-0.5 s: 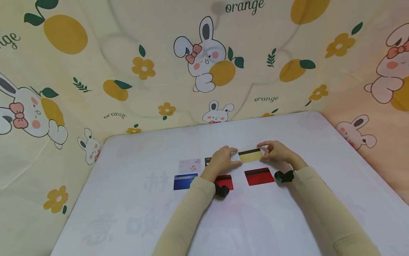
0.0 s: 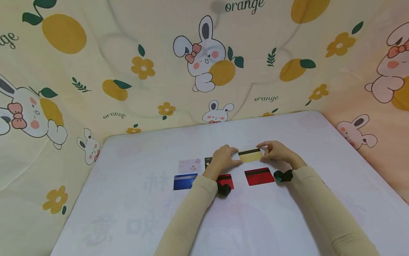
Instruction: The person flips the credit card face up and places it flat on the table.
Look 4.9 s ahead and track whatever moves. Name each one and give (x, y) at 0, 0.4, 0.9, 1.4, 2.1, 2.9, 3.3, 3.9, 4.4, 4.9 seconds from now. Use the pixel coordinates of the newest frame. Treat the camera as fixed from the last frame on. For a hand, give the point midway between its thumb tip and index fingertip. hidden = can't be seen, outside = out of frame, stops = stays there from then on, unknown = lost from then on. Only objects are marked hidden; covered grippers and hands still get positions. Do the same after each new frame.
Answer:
gold credit card: (251, 155) (251, 156) (249, 157) (248, 157) (246, 155) (245, 153) (245, 153) (243, 153) (239, 153) (237, 154)
right hand: (262, 154) (263, 155) (262, 156) (262, 156) (260, 155) (258, 151) (257, 150) (256, 149) (251, 151) (248, 153)

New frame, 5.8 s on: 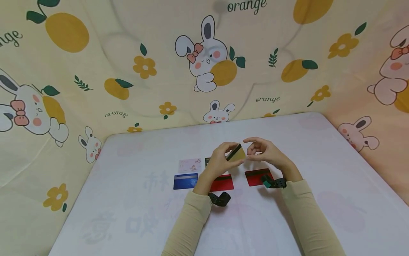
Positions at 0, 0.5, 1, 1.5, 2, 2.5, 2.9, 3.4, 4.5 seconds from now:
gold credit card: (236, 154) (237, 151) (238, 151) (239, 149) (239, 149) (239, 149) (239, 149) (240, 149) (245, 150)
left hand: (245, 153) (244, 149) (244, 147) (243, 146) (243, 145) (243, 144) (242, 143) (242, 144) (243, 147)
right hand: (249, 151) (249, 150) (248, 152) (243, 156) (241, 159) (242, 158) (244, 158) (245, 157) (255, 154)

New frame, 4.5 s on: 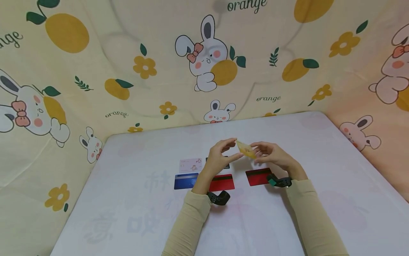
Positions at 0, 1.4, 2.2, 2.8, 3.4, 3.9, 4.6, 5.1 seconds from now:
gold credit card: (246, 150) (251, 152) (252, 152) (251, 156) (250, 158) stops
left hand: (243, 147) (245, 153) (245, 154) (246, 157) (244, 160) stops
right hand: (256, 154) (265, 152) (266, 151) (265, 155) (263, 157) stops

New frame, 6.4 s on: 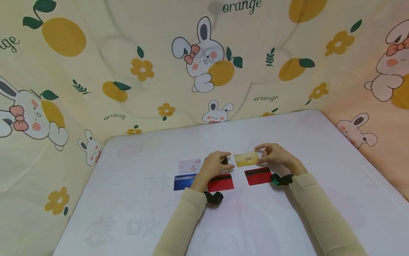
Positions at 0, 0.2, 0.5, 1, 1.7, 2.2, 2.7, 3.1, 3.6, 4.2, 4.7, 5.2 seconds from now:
left hand: (237, 160) (233, 160) (225, 157) (209, 158) (196, 164) (188, 168) (182, 176) (181, 182) stops
right hand: (260, 156) (255, 157) (246, 159) (231, 162) (209, 171) (202, 176) (199, 180) stops

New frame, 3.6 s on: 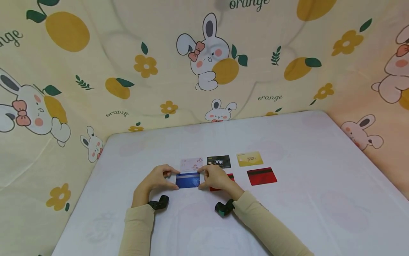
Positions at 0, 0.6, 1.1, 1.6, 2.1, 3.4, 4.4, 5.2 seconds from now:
blue credit card: (188, 181) (188, 180) (188, 181) (187, 179) (187, 176) (188, 170) stops
left hand: (183, 181) (183, 181) (182, 183) (183, 182) (182, 179) (187, 176) (194, 170) (196, 171)
right hand: (202, 180) (202, 180) (202, 182) (201, 179) (201, 175) (200, 168) stops

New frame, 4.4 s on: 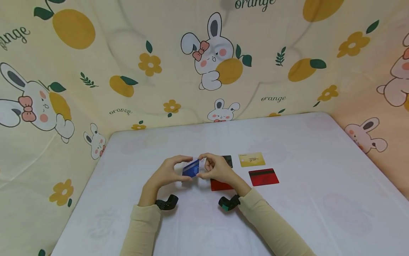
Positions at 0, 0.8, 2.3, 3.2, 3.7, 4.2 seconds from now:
left hand: (196, 169) (198, 170) (195, 162) (195, 161) stops

